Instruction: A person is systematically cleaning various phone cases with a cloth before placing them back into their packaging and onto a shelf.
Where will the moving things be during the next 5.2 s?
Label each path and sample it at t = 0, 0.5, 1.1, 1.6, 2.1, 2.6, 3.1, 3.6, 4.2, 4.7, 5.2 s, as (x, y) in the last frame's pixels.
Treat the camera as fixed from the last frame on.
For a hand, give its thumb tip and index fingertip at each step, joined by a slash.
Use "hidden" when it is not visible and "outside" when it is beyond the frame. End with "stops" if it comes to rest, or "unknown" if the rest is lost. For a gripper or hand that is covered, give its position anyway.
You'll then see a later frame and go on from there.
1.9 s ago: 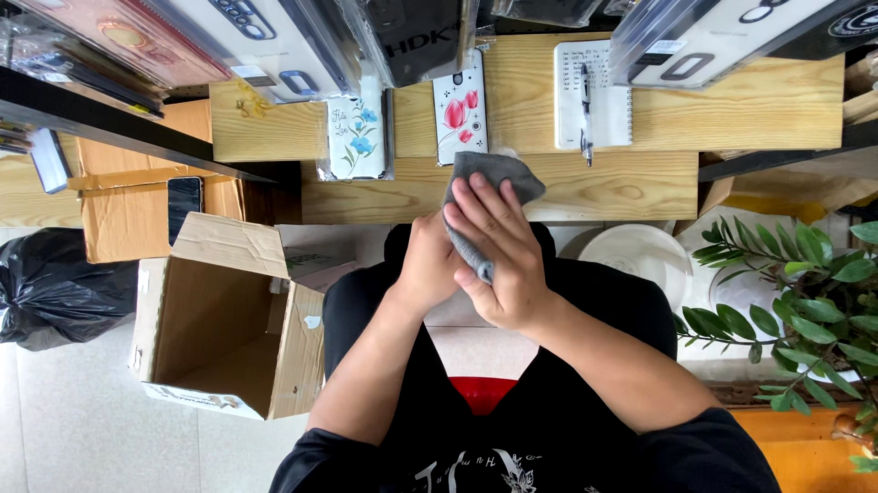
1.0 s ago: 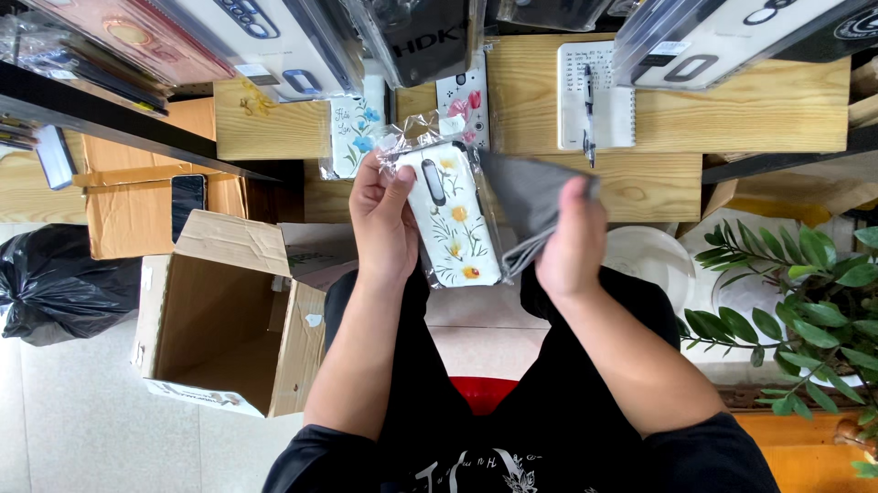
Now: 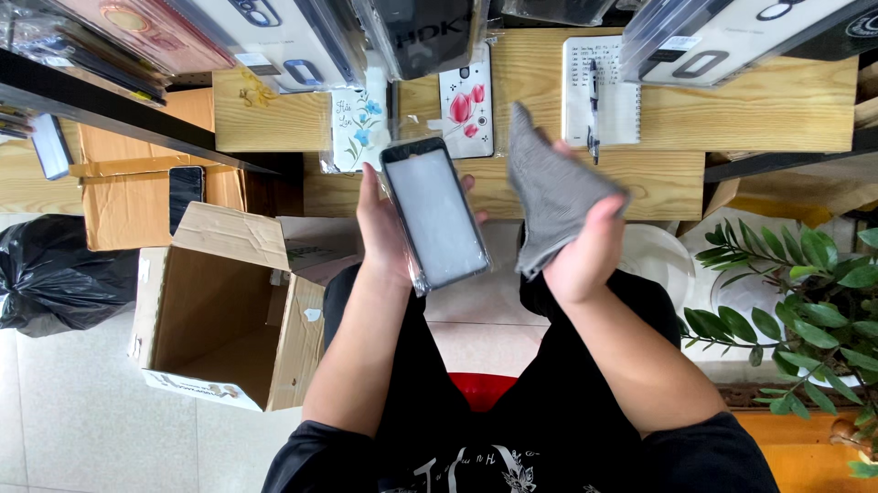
yellow-flower phone case in clear plastic sleeve: (434, 214) (432, 194) (490, 247) (452, 203) (434, 198) (477, 234) (499, 244) (416, 188) (432, 199) (470, 213) (437, 189)
gray cleaning cloth: (554, 194) (444, 254) (519, 178) (550, 169) (431, 263) (486, 204) (552, 179) (465, 241) (471, 198) (544, 172) (442, 246)
left hand: (369, 160)/(445, 159) (377, 168)/(441, 153) (472, 204)/(507, 184) (441, 185)/(462, 152) (370, 156)/(458, 152) (423, 212)/(496, 181) (497, 246)/(499, 169) (385, 178)/(412, 144) (393, 194)/(428, 161) (443, 198)/(451, 155) (394, 182)/(456, 176)
right hand: (619, 196)/(549, 144) (411, 329)/(382, 273) (478, 227)/(474, 156) (585, 169)/(562, 123) (414, 337)/(389, 271) (463, 267)/(442, 199) (567, 192)/(552, 125) (481, 301)/(451, 244) (472, 258)/(448, 199) (568, 175)/(545, 153) (426, 325)/(399, 285)

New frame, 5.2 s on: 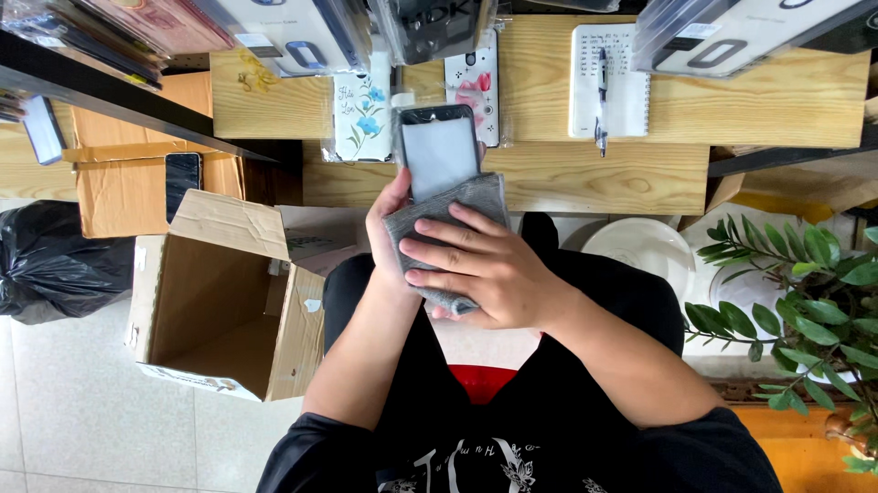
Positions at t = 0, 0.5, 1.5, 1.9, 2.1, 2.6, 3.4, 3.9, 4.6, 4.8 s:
yellow-flower phone case in clear plastic sleeve: (443, 178) (413, 165) (482, 204) (503, 238) (491, 226) (491, 228) (492, 232) (490, 260) (489, 239) (481, 261)
gray cleaning cloth: (449, 236) (459, 218) (489, 188) (539, 170) (584, 155) (498, 199) (564, 170) (510, 176) (572, 167) (492, 198)
left hand: (399, 170)/(463, 165) (374, 148)/(418, 130) (414, 199)/(477, 175) (494, 229)/(491, 162) (486, 226)/(490, 151) (484, 225)/(500, 201) (488, 223)/(494, 146) (490, 244)/(497, 195) (489, 231)/(497, 149) (486, 235)/(495, 174)
right hand: (431, 316)/(404, 275) (461, 284)/(451, 259) (444, 268)/(431, 205) (529, 227)/(519, 155) (628, 171)/(596, 133) (473, 270)/(443, 213) (584, 181)/(554, 145) (505, 234)/(482, 172) (591, 180)/(562, 155) (479, 267)/(454, 209)

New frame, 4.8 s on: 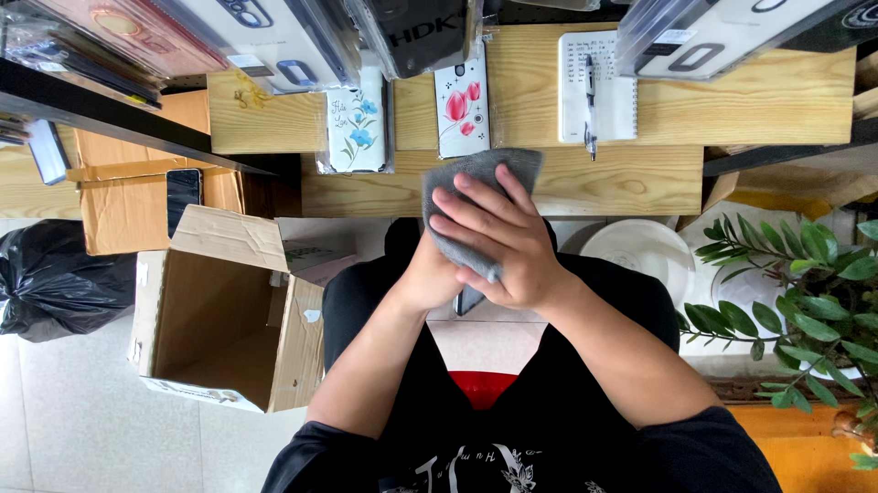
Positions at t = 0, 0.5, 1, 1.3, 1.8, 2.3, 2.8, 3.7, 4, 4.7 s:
yellow-flower phone case in clear plastic sleeve: (472, 267) (472, 264) (451, 229) (422, 216) (360, 196) (405, 176) (442, 226) (431, 234) (437, 222) (461, 249)
gray cleaning cloth: (477, 205) (500, 192) (530, 188) (464, 195) (476, 224) (506, 188) (469, 194) (456, 227) (436, 279) (519, 185)
left hand: (476, 242)/(482, 181) (476, 247)/(477, 188) (446, 213)/(420, 133) (411, 198)/(384, 138) (322, 173)/(279, 130) (390, 164)/(367, 126) (373, 158)/(442, 150) (439, 164)/(463, 189) (436, 164)/(455, 183) (451, 180)/(463, 161)
right hand: (467, 274)/(441, 217) (514, 217)/(483, 181) (544, 195)/(516, 167) (473, 228)/(454, 190) (480, 202)/(486, 237) (534, 162)/(523, 193) (465, 248)/(444, 208) (454, 289)/(431, 236) (444, 348)/(406, 301) (541, 197)/(511, 159)

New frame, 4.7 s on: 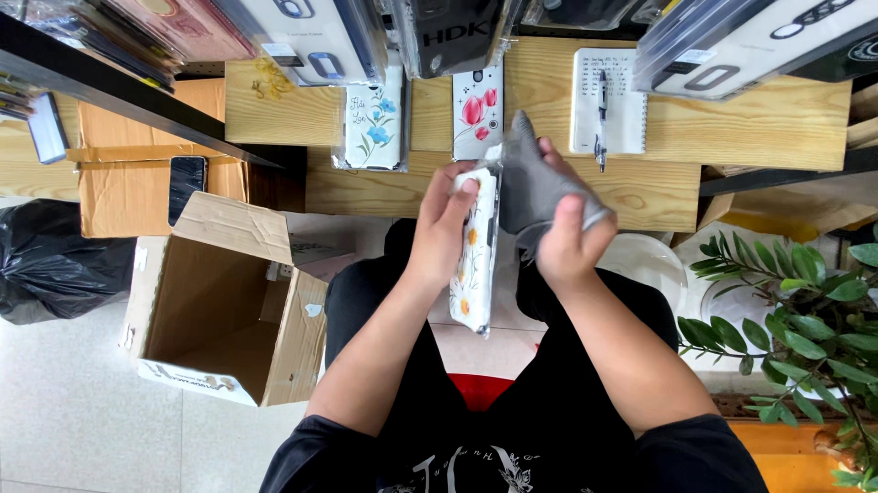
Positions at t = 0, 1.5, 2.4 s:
yellow-flower phone case in clear plastic sleeve: (475, 249) (486, 216) (487, 213)
gray cleaning cloth: (540, 189) (526, 167) hidden
left hand: (471, 181)/(482, 164) (456, 196)/(459, 168) (451, 188)/(458, 169)
right hand: (562, 202)/(533, 164) (500, 151)/(515, 187) (508, 180)/(510, 193)

